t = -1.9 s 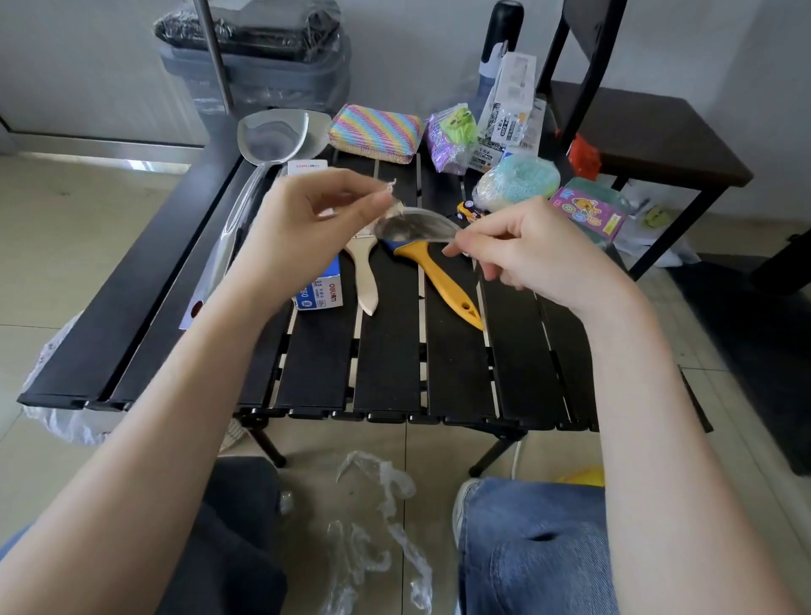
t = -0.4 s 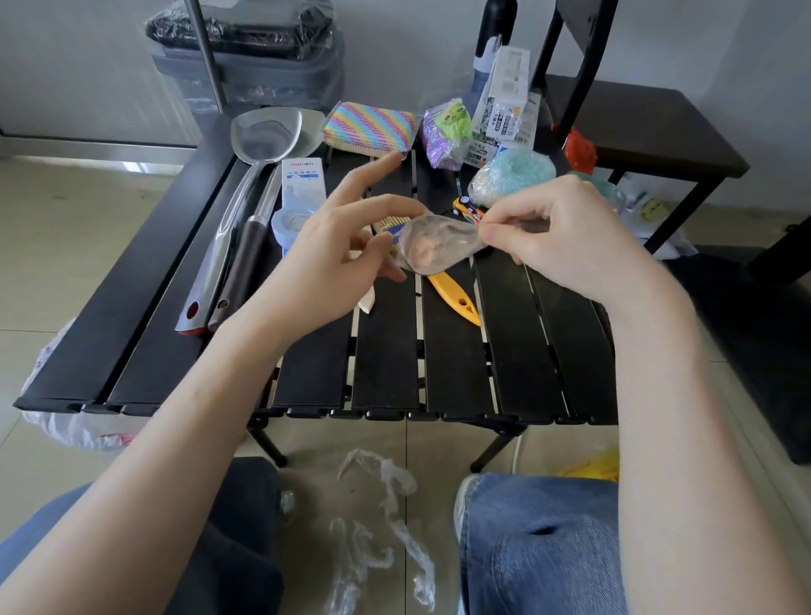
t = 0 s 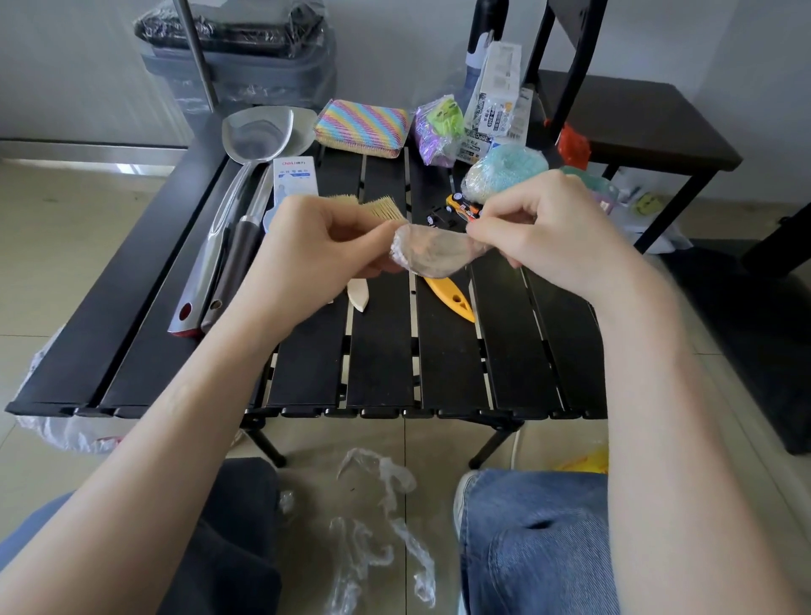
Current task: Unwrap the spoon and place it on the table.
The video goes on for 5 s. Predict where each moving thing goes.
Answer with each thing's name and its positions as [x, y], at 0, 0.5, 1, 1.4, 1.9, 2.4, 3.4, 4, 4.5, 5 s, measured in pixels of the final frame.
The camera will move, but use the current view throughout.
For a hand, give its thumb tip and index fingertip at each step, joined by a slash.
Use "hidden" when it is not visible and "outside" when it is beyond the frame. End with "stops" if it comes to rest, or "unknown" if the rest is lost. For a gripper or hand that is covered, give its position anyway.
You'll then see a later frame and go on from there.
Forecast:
metal spoons: [469, 245] [457, 234] [453, 177] [457, 163] [441, 151] [438, 153] [421, 164] [417, 172] [408, 184] [415, 184]
clear plastic spoon wrap: [441, 250] [436, 246] [451, 181] [454, 167] [440, 157] [438, 158] [422, 169] [417, 176] [410, 188] [416, 188]
left hand: [405, 225]/[408, 241] [414, 236]/[420, 239] [394, 209]/[401, 207] [389, 211]/[408, 210] [387, 216]/[403, 208] [391, 221]/[400, 214] [397, 205]/[396, 223] [397, 194]/[394, 199] [408, 231]/[413, 225] [404, 224]/[413, 234]
right hand: [468, 228]/[491, 267] [456, 201]/[460, 217] [420, 202]/[425, 164] [422, 216]/[429, 142] [413, 239]/[417, 128] [417, 240]/[417, 150] [421, 248]/[398, 162] [421, 260]/[394, 176] [418, 267]/[385, 192] [434, 273]/[395, 193]

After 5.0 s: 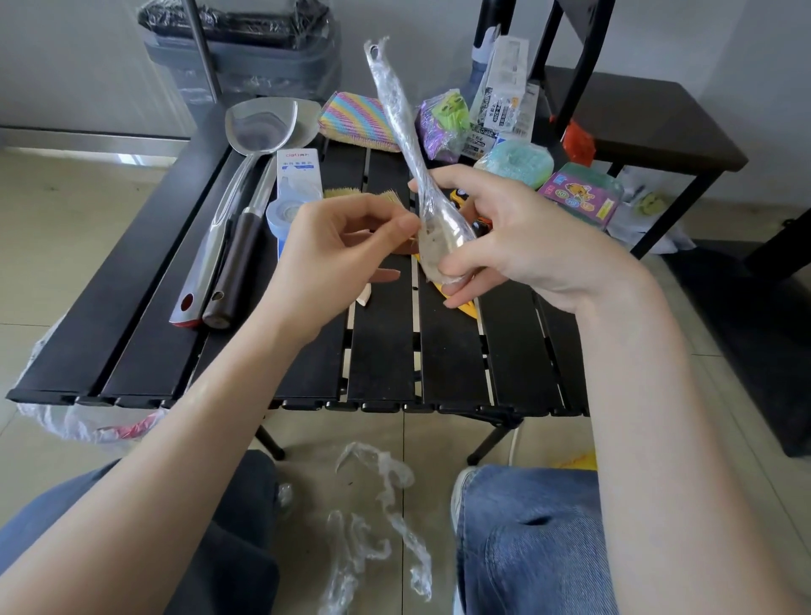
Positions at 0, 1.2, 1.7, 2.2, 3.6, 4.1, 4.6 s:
metal spoons: [421, 178] [411, 169] [415, 176] [412, 183] [399, 188] [405, 187] [397, 198]
clear plastic spoon wrap: [422, 181] [411, 178] [415, 184] [412, 186] [399, 188] [403, 187] [393, 191]
left hand: [409, 218]/[417, 228] [376, 189]/[395, 206] [386, 204]/[400, 212] [397, 215]/[406, 191] [396, 211]/[394, 222] [377, 198]/[373, 209] [396, 201]/[394, 196]
right hand: [437, 268]/[400, 186] [426, 261]/[384, 195] [430, 254]/[389, 202] [431, 262]/[392, 210] [399, 227]/[393, 227] [415, 202]/[407, 218] [411, 203]/[404, 219]

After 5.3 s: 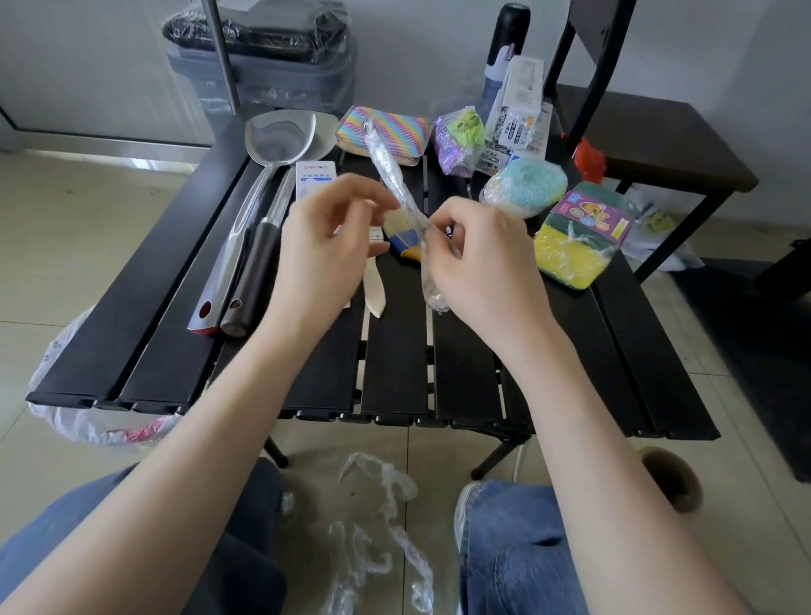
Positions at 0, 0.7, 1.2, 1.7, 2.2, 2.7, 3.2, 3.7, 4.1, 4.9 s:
metal spoons: [416, 218] [403, 225] [420, 230] [424, 241] [459, 256] [426, 245] [447, 230] [458, 227] [470, 216] [467, 218]
clear plastic spoon wrap: [411, 209] [396, 215] [417, 211] [417, 222] [450, 237] [402, 220] [420, 205] [434, 236] [445, 240] [441, 249]
left hand: [362, 207]/[395, 208] [346, 188]/[358, 197] [417, 203]/[403, 199] [392, 203]/[388, 206] [338, 137]/[344, 145] [372, 186]/[380, 218] [386, 168]/[424, 228] [380, 195]/[391, 231] [424, 196]/[416, 234] [414, 193]/[407, 242]
right hand: [430, 225]/[425, 238] [424, 233]/[418, 249] [419, 231]/[404, 222] [427, 220]/[431, 238] [456, 221]/[468, 240] [441, 218]/[419, 234] [428, 191]/[427, 219] [468, 190]/[441, 220] [483, 187]/[465, 225] [475, 180]/[456, 221]

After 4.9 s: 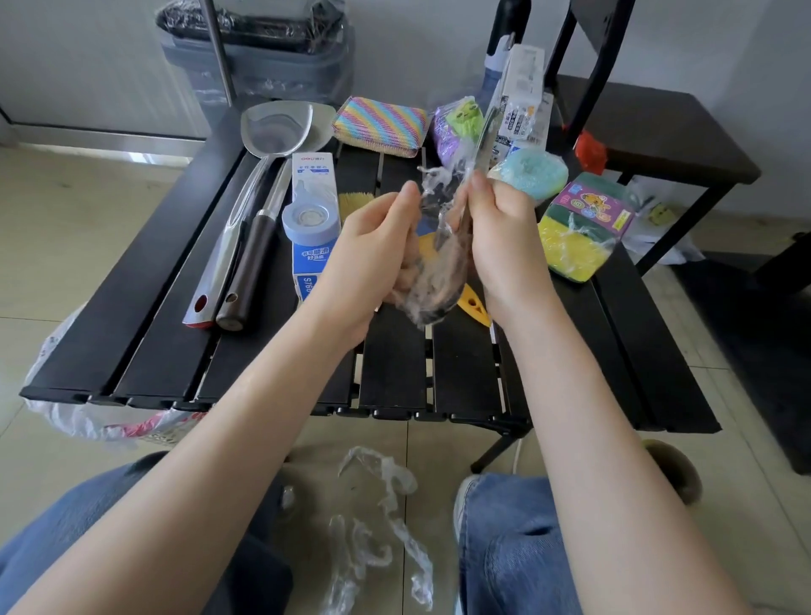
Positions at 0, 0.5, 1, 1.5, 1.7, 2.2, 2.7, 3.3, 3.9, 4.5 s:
metal spoons: [466, 209] [497, 206] [500, 215] [467, 220] [432, 212] [443, 209] [467, 189] [434, 195] [408, 202] [415, 215]
clear plastic spoon wrap: [440, 241] [461, 237] [461, 233] [438, 241] [422, 216] [431, 209] [424, 201] [414, 195] [397, 180] [407, 215]
left hand: [412, 184]/[405, 234] [447, 235]/[432, 277] [407, 183]/[418, 226] [429, 205]/[446, 219] [414, 193]/[434, 205] [393, 171]/[418, 190] [366, 163]/[392, 187] [385, 206]/[379, 184] [375, 165]/[386, 217] [372, 167]/[404, 192]
right hand: [474, 171]/[455, 213] [517, 162]/[499, 203] [509, 166]/[488, 205] [483, 178]/[483, 193] [432, 185]/[420, 221] [467, 199]/[455, 212] [447, 194]/[449, 220] [429, 187]/[436, 242] [396, 189]/[409, 248] [459, 191]/[427, 224]

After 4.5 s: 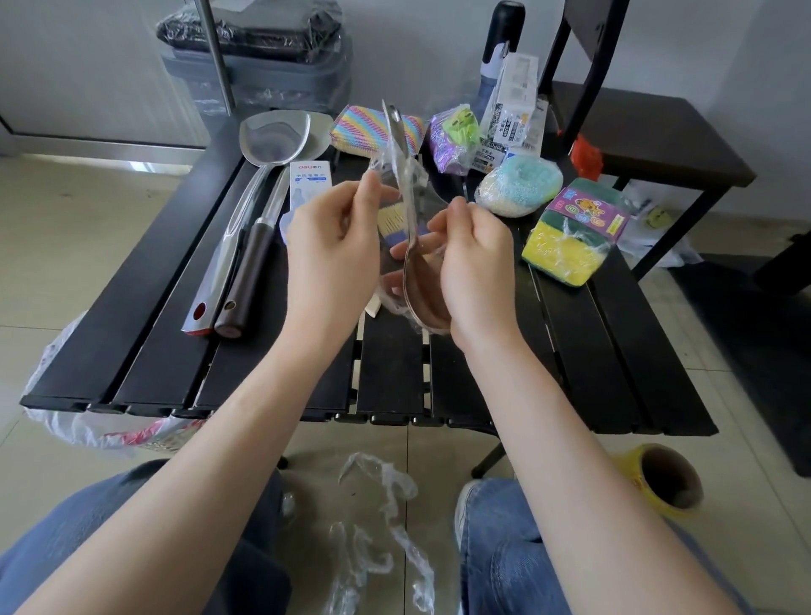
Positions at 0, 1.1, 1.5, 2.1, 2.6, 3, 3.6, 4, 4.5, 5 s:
metal spoons: [411, 222] [428, 211] [475, 220] [413, 227] [387, 241] [424, 238] [465, 199] [438, 193] [439, 219] [453, 244]
clear plastic spoon wrap: [403, 222] [390, 217] [438, 236] [396, 224] [396, 251] [388, 217] [358, 220] [410, 278] [414, 254] hidden
left hand: [367, 175]/[399, 199] [312, 161]/[351, 204] [449, 230]/[417, 269] [378, 187]/[379, 229] [381, 191]/[396, 225] [367, 175]/[397, 198] [361, 222]/[386, 195] [428, 220]/[453, 257] [432, 216]/[442, 225] [453, 231]/[458, 253]
right hand: [454, 198]/[423, 231] [435, 195]/[424, 223] [469, 228]/[447, 224] [403, 228]/[390, 216] [416, 213]/[393, 226] [420, 210]/[406, 229] [453, 171]/[421, 206] [430, 188]/[415, 201] [455, 204]/[435, 206] [464, 272]/[456, 261]

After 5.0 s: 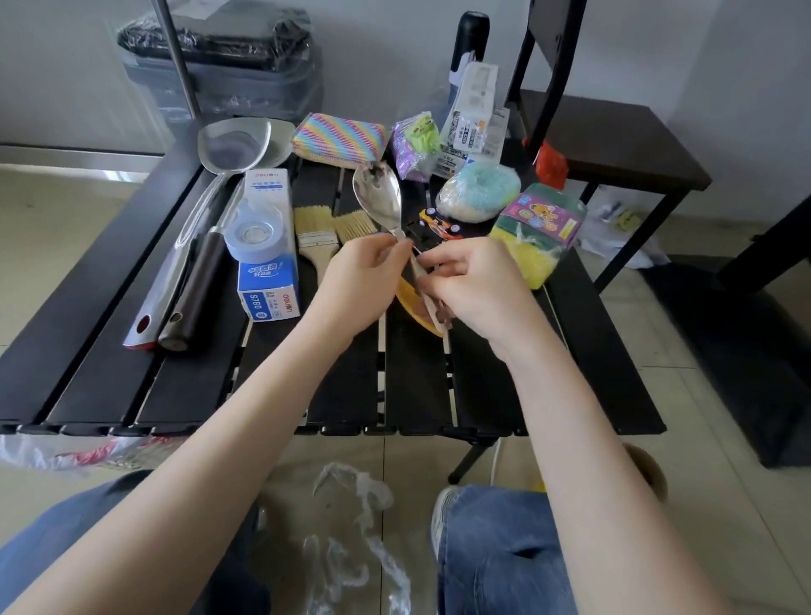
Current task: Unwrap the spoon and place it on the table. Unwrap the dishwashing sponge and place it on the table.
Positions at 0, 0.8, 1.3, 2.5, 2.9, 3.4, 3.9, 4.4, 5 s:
metal spoons: [407, 250] [391, 254] [382, 254] [382, 242] stops
wrapped yellow-green sponge pack: [537, 232] [537, 232] [537, 232] [537, 232] [537, 232] [532, 196] [425, 191] [428, 184] [457, 173]
yellow-handled paintbrush: [408, 297] [354, 247] [350, 267] stops
left hand: [407, 238]/[415, 259] [370, 279]/[381, 258] [344, 237]/[371, 190] outside [458, 231]/[430, 177] [531, 239]/[521, 173] [382, 193]/[377, 190] [309, 182]/[303, 185] [346, 166]/[355, 183]
right hand: [418, 278]/[407, 267] [397, 267]/[384, 258] [392, 263]/[382, 282] [96, 187]/[55, 158] [514, 201]/[562, 147] [538, 217]/[575, 186] [418, 191]/[472, 177] [416, 162]/[427, 172] [415, 173]/[463, 153]

